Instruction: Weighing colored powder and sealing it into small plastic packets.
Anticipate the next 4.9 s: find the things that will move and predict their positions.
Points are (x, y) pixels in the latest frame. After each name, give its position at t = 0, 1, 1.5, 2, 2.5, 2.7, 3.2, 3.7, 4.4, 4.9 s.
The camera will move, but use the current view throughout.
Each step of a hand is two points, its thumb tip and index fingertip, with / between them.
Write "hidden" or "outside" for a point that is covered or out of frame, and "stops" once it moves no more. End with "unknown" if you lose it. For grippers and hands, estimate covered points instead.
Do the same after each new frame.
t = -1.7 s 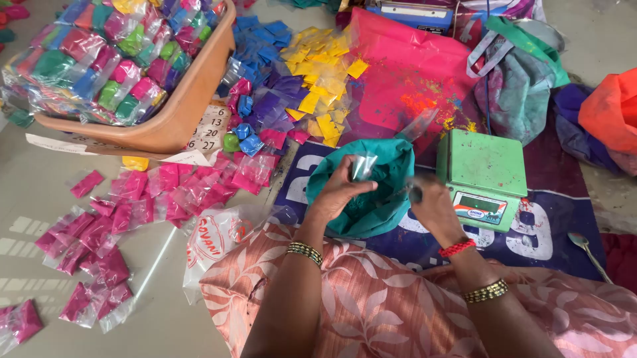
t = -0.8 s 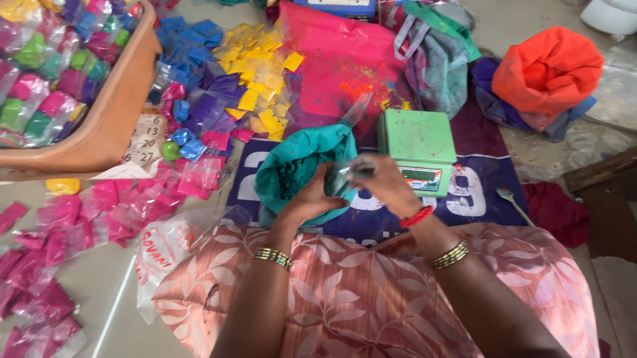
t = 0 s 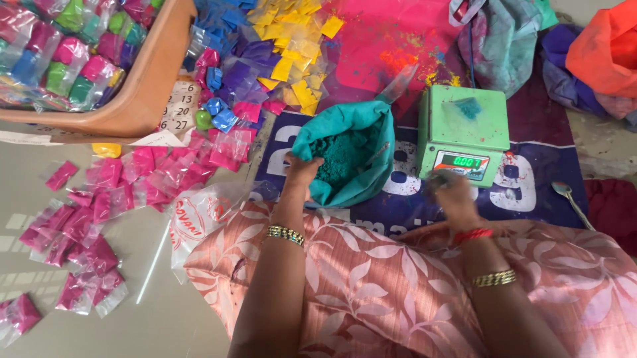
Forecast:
stack of empty clear packets: hidden hidden hidden hidden hidden hidden hidden hidden (315, 190) (368, 228)
left hand: (323, 158)/(290, 154) (309, 166)/(294, 151) (311, 173)/(304, 167) (250, 189)/(256, 193) (232, 201)/(236, 203) (222, 215)/(226, 208) (235, 251)/(236, 213) (221, 216)/(230, 209) (299, 177)/(304, 178) (363, 213)/(365, 216)
right hand: (432, 183)/(428, 175) (371, 187)/(359, 165) (402, 217)/(393, 200) (393, 232)/(384, 218) (385, 255)/(376, 254) (383, 257)/(376, 255) (388, 258)/(378, 253) (385, 258)/(376, 253) (385, 259)/(378, 255) (451, 176)/(448, 166)

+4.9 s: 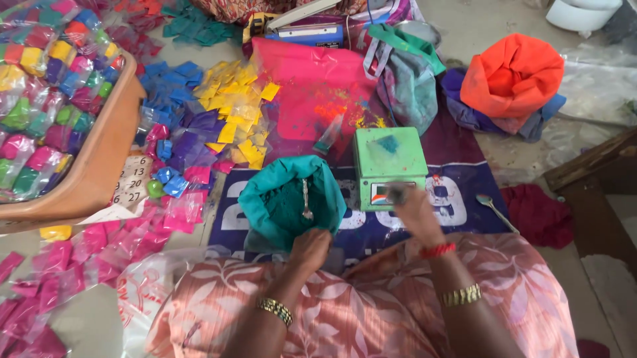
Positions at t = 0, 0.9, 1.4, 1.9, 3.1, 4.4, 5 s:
small clear packet of teal powder: (386, 145) (364, 128) (302, 106) stops
small clear plastic packet: hidden hidden hidden (359, 249) (347, 219) (333, 212) (337, 214)
stack of empty clear packets: (331, 260) (347, 258) (340, 257) (333, 260) stops
left hand: (324, 246)/(326, 249) (339, 238)/(331, 237) (332, 232)/(326, 235) (326, 229)/(324, 231) (331, 225)/(329, 227) (318, 214)/(320, 218) (328, 222)/(330, 227)
right hand: (389, 199)/(386, 191) (367, 128)/(364, 123) (332, 195)/(329, 190) (371, 240)/(368, 234) (351, 226)/(355, 204) (351, 219)/(353, 214) (349, 228)/(354, 219)

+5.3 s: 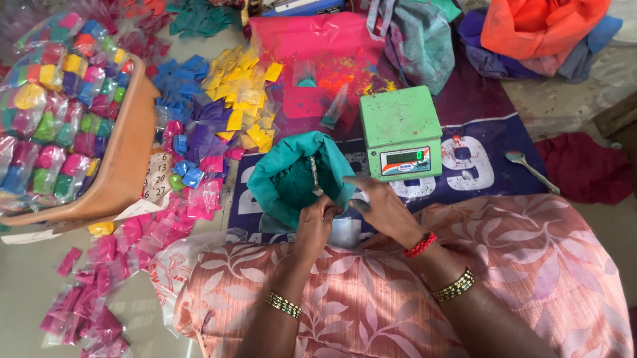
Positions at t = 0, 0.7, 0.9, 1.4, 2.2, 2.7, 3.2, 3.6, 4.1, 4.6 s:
small clear plastic packet: (341, 199) (348, 202) (342, 204) (345, 205) (346, 198) (360, 201) (351, 208) stops
left hand: (336, 208)/(338, 209) (342, 201)/(339, 196) (334, 201)/(336, 196) (340, 201)/(341, 193) (338, 204)/(340, 192) (356, 221)/(350, 185) (359, 223)/(347, 195) (355, 218)/(340, 193) (354, 221)/(341, 189) (350, 217)/(343, 194)
right hand: (351, 204)/(346, 178) (358, 203)/(356, 196) (354, 208)/(349, 201) (354, 213)/(352, 204) (359, 210)/(347, 203) (368, 205)/(372, 199) (351, 215)/(353, 214) (344, 215)/(344, 207) (351, 220)/(350, 210) (350, 223)/(344, 206)

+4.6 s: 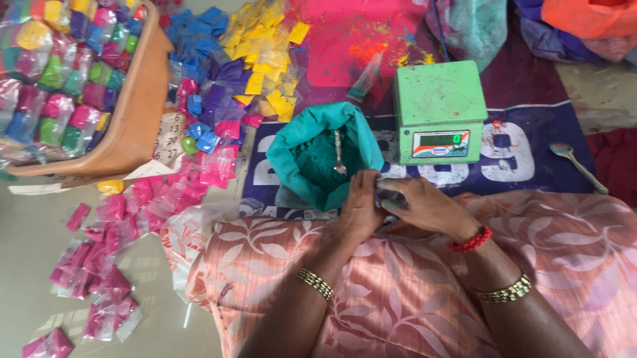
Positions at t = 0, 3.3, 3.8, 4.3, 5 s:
small clear plastic packet: (381, 192) (359, 184) (359, 187) stops
left hand: (382, 200)/(378, 174) (449, 234)/(451, 228) unknown
right hand: (384, 206)/(378, 188) (371, 188)/(367, 184) (369, 191)/(366, 188) (369, 192)/(366, 190) (369, 195)/(363, 192)

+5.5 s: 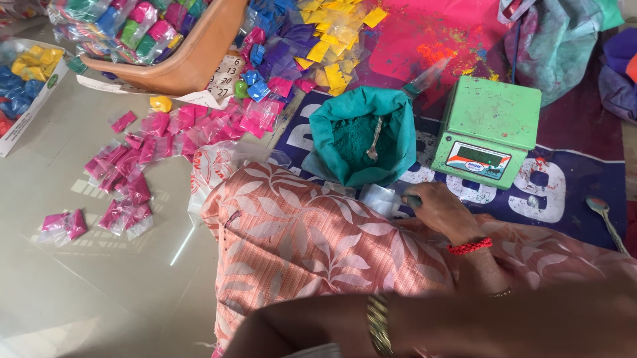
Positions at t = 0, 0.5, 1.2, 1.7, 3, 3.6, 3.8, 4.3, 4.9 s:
small clear plastic packet: (398, 192) (399, 187) (377, 147) (347, 111) (352, 122) (369, 128) (373, 128) stops
metal scooping spoon: (375, 138) (375, 138) (386, 139) (393, 139) (402, 138) (423, 107) (411, 111) (419, 90) (400, 158)
left hand: (537, 198)/(552, 155) (392, 195)/(400, 149) (386, 173)/(387, 146) (361, 117)/(345, 100) (364, 133)/(347, 115) (381, 146)/(373, 125) (384, 149)/(374, 126) (382, 138)/(377, 120) (364, 115)/(380, 120)
right hand: (411, 201)/(405, 195) (404, 201)/(401, 194) (415, 164)/(407, 153) (387, 141)/(399, 135) (410, 136)/(417, 131) (434, 106)/(442, 98) (419, 108)/(426, 100) (436, 96)/(440, 91) (391, 116)/(395, 94)

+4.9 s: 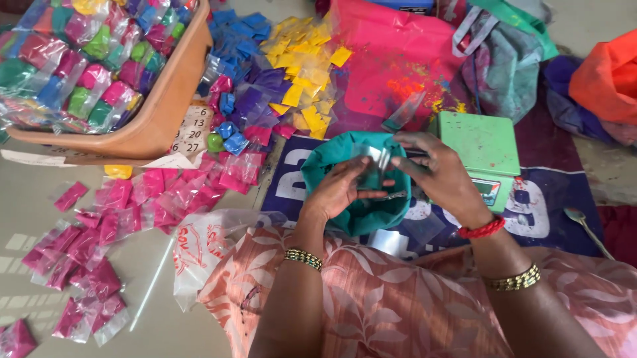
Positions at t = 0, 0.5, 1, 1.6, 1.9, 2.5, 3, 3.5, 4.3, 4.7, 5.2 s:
small clear plastic packet: (373, 165) (409, 170) (473, 136) (473, 136) (473, 136) (473, 136) (474, 134) (423, 61) (407, 68) stops
left hand: (362, 156)/(377, 160) (388, 176)/(395, 178) (378, 171)/(382, 176) (372, 176)/(368, 177) (369, 176)/(366, 178) (376, 176)/(369, 174) (380, 175)/(373, 171) (375, 168)/(370, 166) (379, 176)/(373, 173) (384, 181)/(376, 178) (385, 186)/(378, 181)
right hand: (397, 160)/(398, 137) (428, 169)/(427, 152) (500, 148)/(508, 147) (414, 260)/(410, 245) (418, 257)/(412, 238) (504, 172)/(509, 150) (496, 138)/(488, 130) (432, 61)/(434, 53) (410, 243)/(407, 239) (398, 233)/(399, 220) (423, 217)/(417, 214)

